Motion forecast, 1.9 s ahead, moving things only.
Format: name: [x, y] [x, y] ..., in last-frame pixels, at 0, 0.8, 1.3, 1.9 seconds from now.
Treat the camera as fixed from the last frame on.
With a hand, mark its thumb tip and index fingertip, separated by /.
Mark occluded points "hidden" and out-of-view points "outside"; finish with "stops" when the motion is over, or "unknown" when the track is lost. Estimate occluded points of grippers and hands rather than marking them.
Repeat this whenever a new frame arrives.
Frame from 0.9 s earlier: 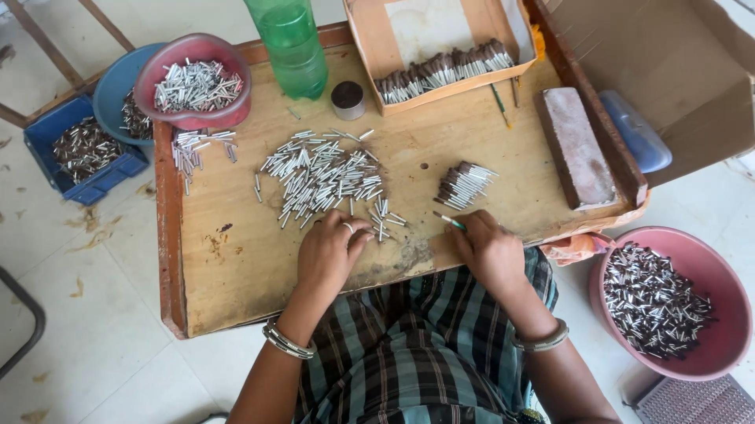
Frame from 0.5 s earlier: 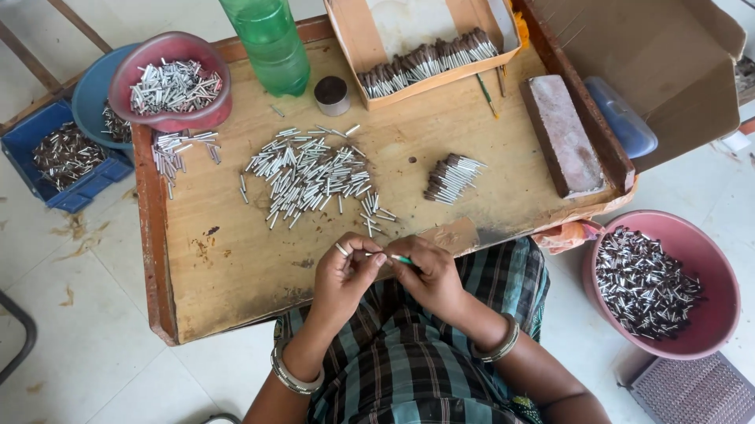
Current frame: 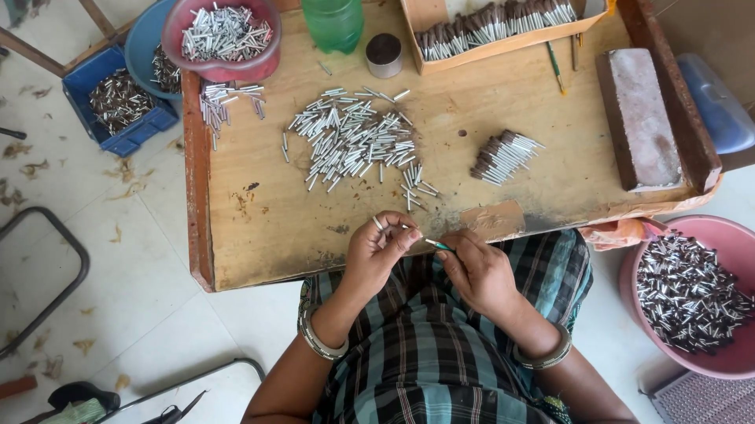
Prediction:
thin green stick tool with white tip: [440, 246] [464, 272] [488, 201] [447, 238]
small metal ferrule with brown bristles: [407, 228] [441, 262] hidden hidden
left hand: [414, 235]/[414, 230] [439, 264]/[442, 264] [407, 214]/[393, 196] [411, 226]/[405, 218]
right hand: [440, 257]/[445, 247] [442, 280]/[446, 269] [480, 208]/[490, 206] [441, 246]/[446, 232]

